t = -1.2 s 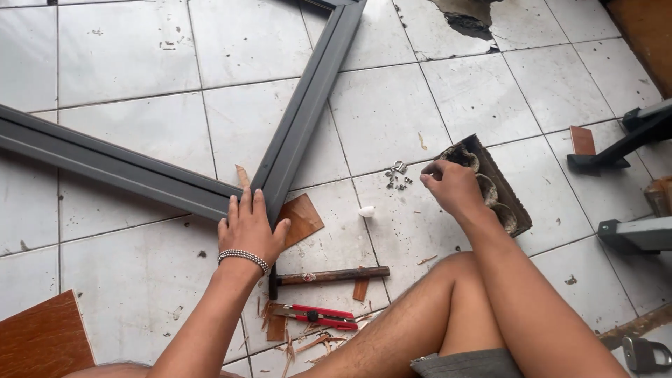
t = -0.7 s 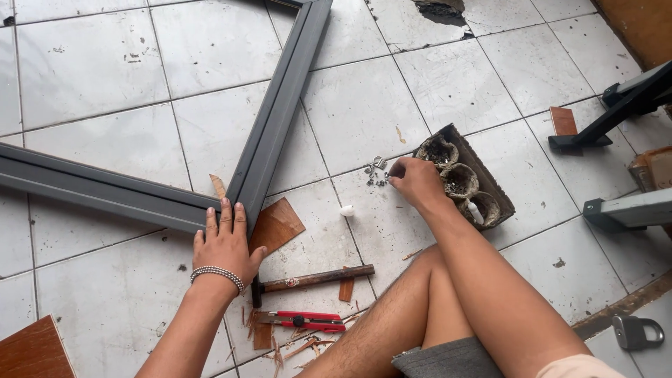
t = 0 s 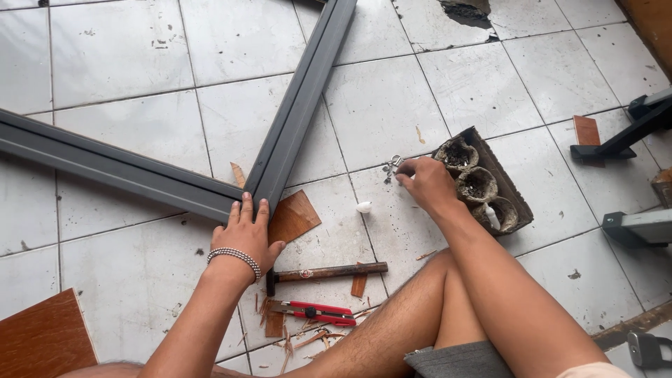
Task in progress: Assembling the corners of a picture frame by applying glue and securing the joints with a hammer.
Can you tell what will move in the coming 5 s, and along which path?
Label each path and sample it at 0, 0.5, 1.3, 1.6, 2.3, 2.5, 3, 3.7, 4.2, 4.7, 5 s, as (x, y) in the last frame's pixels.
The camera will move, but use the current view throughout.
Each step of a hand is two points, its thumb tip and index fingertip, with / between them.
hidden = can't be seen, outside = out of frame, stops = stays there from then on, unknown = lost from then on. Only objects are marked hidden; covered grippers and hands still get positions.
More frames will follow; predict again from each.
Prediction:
small hammer with wooden handle: (321, 273) (321, 273) (321, 273) (321, 273) (321, 273) (321, 273) (321, 273) (321, 273) (323, 260) (310, 201) (283, 197)
small metal V-nail: (397, 175) (244, 187) (230, 191) (233, 190) (226, 196) (229, 195) (231, 193) (228, 193) (228, 212) stops
left hand: (280, 243)/(262, 202) (279, 251)/(268, 213) (279, 251)/(266, 213) (280, 251)/(266, 213) (278, 250)/(264, 214) (277, 250)/(265, 213) (277, 251)/(264, 213) (279, 251)/(266, 213) (280, 247)/(267, 211) (243, 240)/(215, 214) (265, 241)/(242, 207)
right hand: (402, 180)/(400, 175) (264, 183)/(255, 176) (250, 189)/(245, 184) (250, 193)/(244, 176) (242, 185)/(239, 182) (246, 186)/(247, 183) (248, 188)/(245, 183) (246, 186)/(241, 179) (323, 286)/(323, 262) (321, 244)/(319, 232) (297, 250)/(281, 212)

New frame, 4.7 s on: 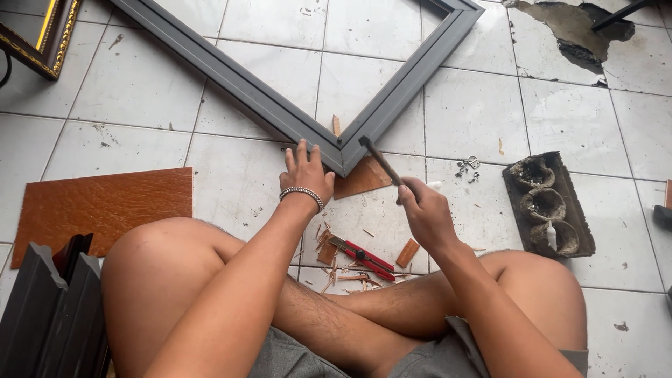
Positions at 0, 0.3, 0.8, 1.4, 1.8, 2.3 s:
small hammer with wooden handle: (386, 168) (368, 155) (367, 159) (361, 158) (365, 151) (353, 161)
left hand: (331, 175)/(315, 149) (346, 183)/(336, 152) (347, 187)/(337, 154) (349, 186)/(335, 155) stops
right hand: (399, 189)/(397, 183) (380, 186)/(378, 151) (375, 190)/(375, 162) (372, 188)/(362, 158) (372, 186)/(368, 154) (366, 188)/(364, 157)

